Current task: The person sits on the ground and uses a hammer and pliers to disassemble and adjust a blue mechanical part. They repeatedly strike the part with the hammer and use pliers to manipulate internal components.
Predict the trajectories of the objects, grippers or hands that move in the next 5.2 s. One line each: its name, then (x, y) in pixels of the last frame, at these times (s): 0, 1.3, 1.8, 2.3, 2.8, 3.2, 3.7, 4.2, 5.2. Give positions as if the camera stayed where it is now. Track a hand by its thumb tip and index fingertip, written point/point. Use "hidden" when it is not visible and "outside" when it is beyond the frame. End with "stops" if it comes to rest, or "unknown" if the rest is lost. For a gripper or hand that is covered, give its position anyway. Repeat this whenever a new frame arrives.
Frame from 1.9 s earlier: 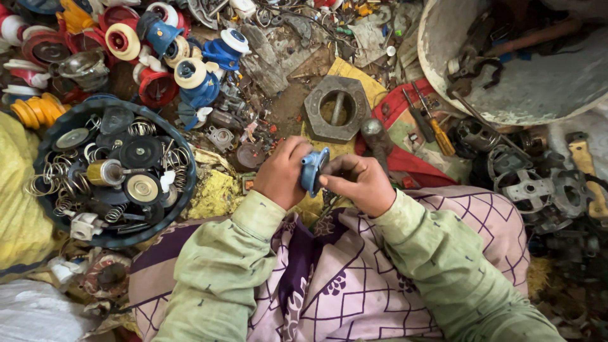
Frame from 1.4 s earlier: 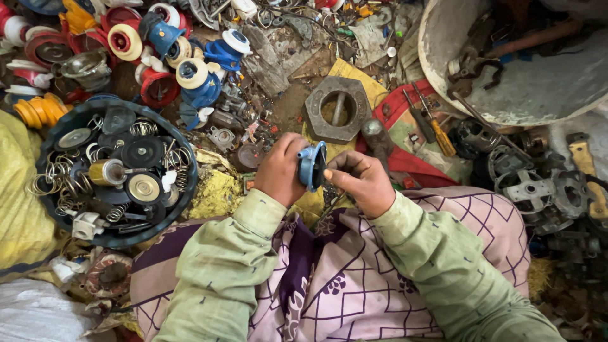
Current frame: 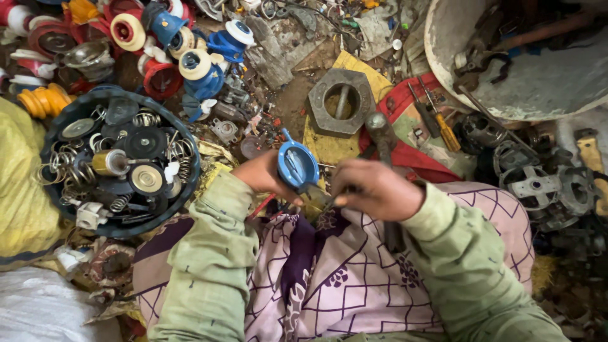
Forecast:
blue metal regulator body: (297, 165) (311, 131) (309, 151) (345, 121) (350, 116) (370, 106) (357, 116) (364, 117) (346, 99)
red-handled pliers: (263, 205) (263, 205) (263, 205) (263, 205) (306, 180) hidden (408, 159) (382, 159) hidden
black rubber diaphragm disc: (316, 198) hidden (102, 127) stops
left hand: (297, 205)/(309, 168) (329, 154)/(324, 125) (312, 180)/(306, 133) (288, 167)/(274, 160) (296, 184)/(284, 179) (293, 180)/(299, 172) (315, 185)/(320, 180) (318, 185)/(322, 179) (313, 176)/(304, 153)
right hand: (343, 202)/(341, 192) (326, 125)/(321, 118) (348, 134)/(335, 128) (371, 123)/(345, 117) (380, 127)/(348, 112) (391, 116)/(373, 103) (375, 127)/(371, 109) (387, 120)/(376, 113) (373, 119)/(370, 107)

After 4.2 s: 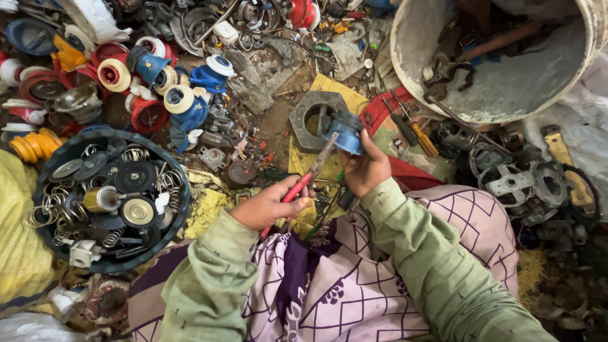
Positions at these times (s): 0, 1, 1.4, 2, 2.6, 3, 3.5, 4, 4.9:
blue metal regulator body: (346, 133) (325, 118) (291, 125) (296, 115) (295, 122) (294, 119) (277, 118) (274, 118) (268, 117)
red-handled pliers: (304, 181) (292, 168) (275, 169) (282, 149) (277, 137) (268, 129) (254, 138) (247, 144) (243, 134)
steel hammer with dark handle: (358, 142) (358, 142) (369, 179) (368, 150) (362, 150) (362, 139) (375, 126) (291, 127) (313, 127)
left hand: (307, 203)/(311, 196) (302, 194)/(291, 173) (280, 190)/(261, 172) (278, 166)/(265, 156) (275, 148)/(250, 133) (262, 131)/(239, 134) (254, 157)/(243, 150) (246, 161)/(241, 155) (240, 162)/(231, 155)
right hand: (367, 134)/(356, 128) (354, 134)/(351, 123) (384, 148)/(388, 135) (361, 143)/(344, 148) (347, 142)/(345, 147) (352, 131)/(345, 136) (347, 157)/(357, 149) (297, 162)/(312, 145) (312, 155)/(324, 159)

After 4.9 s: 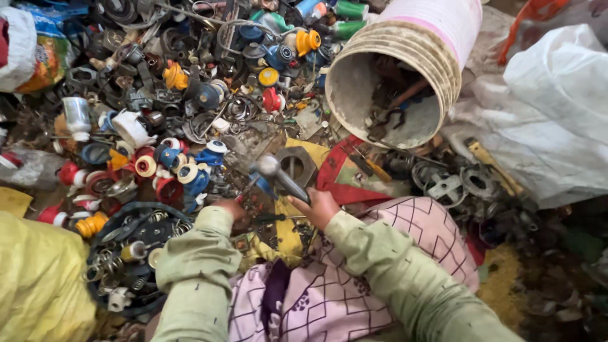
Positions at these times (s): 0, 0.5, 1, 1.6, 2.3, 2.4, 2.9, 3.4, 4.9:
blue metal regulator body: (261, 181) (267, 197) (277, 191) (279, 191) (286, 189) (286, 190) (282, 190) hidden (283, 185)
red-handled pliers: (241, 197) (242, 209) (255, 210) (257, 205) (260, 204) (259, 204) (258, 202) (259, 203) (264, 196)
steel hammer with dark handle: (282, 176) (262, 139) (325, 151) (277, 176) (292, 174) (292, 156) (282, 178) (274, 149) (312, 97)
left hand: (243, 220)/(236, 216) (249, 227)/(233, 235) (256, 221)/(245, 239) (263, 215)/(254, 226) (264, 213)/(256, 226) (261, 212)/(255, 225) (261, 209)/(256, 222) (264, 209)/(262, 220) (260, 204)/(251, 203)
right hand: (290, 199)/(304, 202) (287, 184)/(284, 165) (327, 183)/(322, 173) (289, 199)/(302, 196) (296, 192)/(310, 195) (305, 186)/(313, 178) (293, 200)/(314, 201) (282, 187)/(285, 174) (322, 151)/(323, 143)

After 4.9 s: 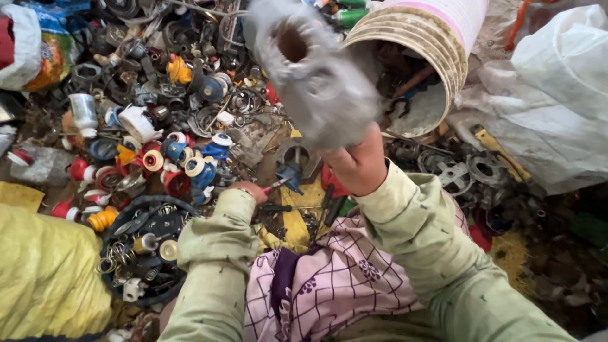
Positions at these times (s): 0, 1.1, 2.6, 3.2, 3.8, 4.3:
blue metal regulator body: (289, 177) (289, 174) (285, 181) (308, 176) (318, 179) (313, 186)
red-handled pliers: (270, 188) (270, 188) (272, 223) (302, 224) (296, 239) (299, 226)
steel hammer with dark handle: (318, 85) (309, 163) (343, 193) (355, 178) stops
left hand: (266, 196)/(257, 195) (271, 206)/(264, 199) (279, 233)/(253, 233) (309, 240)/(303, 245) (290, 267)/(301, 244) (297, 249)/(303, 241)
right hand: (330, 140)/(330, 132) (311, 177)/(325, 183) (329, 195)/(346, 174) (332, 166)/(310, 170) (340, 157)/(320, 162) (332, 164)/(315, 168)

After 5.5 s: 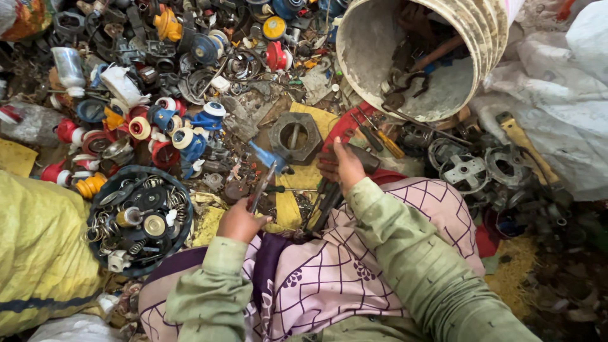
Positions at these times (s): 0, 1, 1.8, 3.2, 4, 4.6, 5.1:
blue metal regulator body: (269, 159) (295, 118) (292, 115) hidden (302, 111) (298, 118) (296, 121)
red-handled pliers: (259, 192) (288, 143) (291, 136) hidden hidden hidden hidden
steel hammer with dark handle: (353, 163) (346, 169) (354, 164) (309, 124) (371, 3) outside (345, 124)
left hand: (270, 219)/(252, 201) (291, 165)/(282, 162) (297, 154)/(290, 155) (291, 158)/(284, 156) (296, 154)/(289, 153) (287, 151)/(281, 149) (289, 158)/(283, 155)
right hand: (338, 140)/(328, 147) (336, 148)/(357, 147) (323, 163)/(330, 168) (320, 157)/(328, 150) (358, 59)/(349, 72) (391, 76)/(394, 62) (348, 127)/(355, 144)

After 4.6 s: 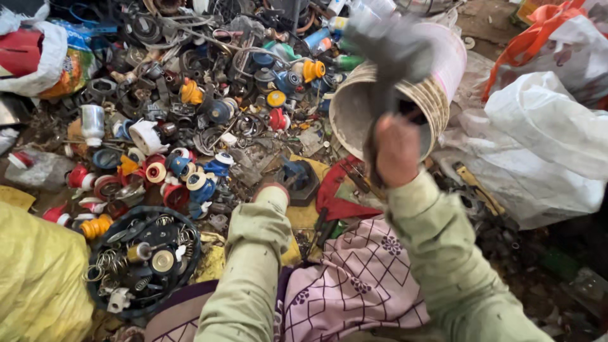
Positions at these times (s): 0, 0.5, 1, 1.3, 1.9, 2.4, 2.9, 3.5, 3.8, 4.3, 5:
blue metal regulator body: (294, 172) (292, 174) (290, 177) (295, 174) (300, 170) (305, 168) (304, 169) (301, 164) (306, 167) (305, 172) (282, 188)
red-handled pliers: hidden hidden hidden hidden hidden hidden hidden (299, 184) (301, 188) (306, 195) (269, 237)
steel hammer with dark handle: (388, 81) (338, 173) (449, 52) (346, 117) (453, 50) (323, 161) (499, 38) (374, 134) (458, 54) (329, 163) (342, 210)
left hand: (284, 200)/(278, 199) (285, 206)/(279, 204) (292, 213)/(286, 210) (296, 201)/(289, 199) (299, 201)/(291, 199) (306, 204)/(298, 202) (307, 207)/(301, 205) (303, 197)/(296, 197) (312, 201)/(304, 201) (310, 214)/(301, 209) (279, 258)/(277, 253)
right hand: (378, 132)/(378, 124) (338, 178)/(343, 193) (413, 105)/(406, 100) (330, 141)/(331, 151) (441, 82)/(415, 91) (324, 178)/(338, 186) (533, 60)/(459, 65) (375, 146)/(373, 169) (457, 88)/(418, 118) (327, 176)/(337, 190) (331, 228)/(349, 206)

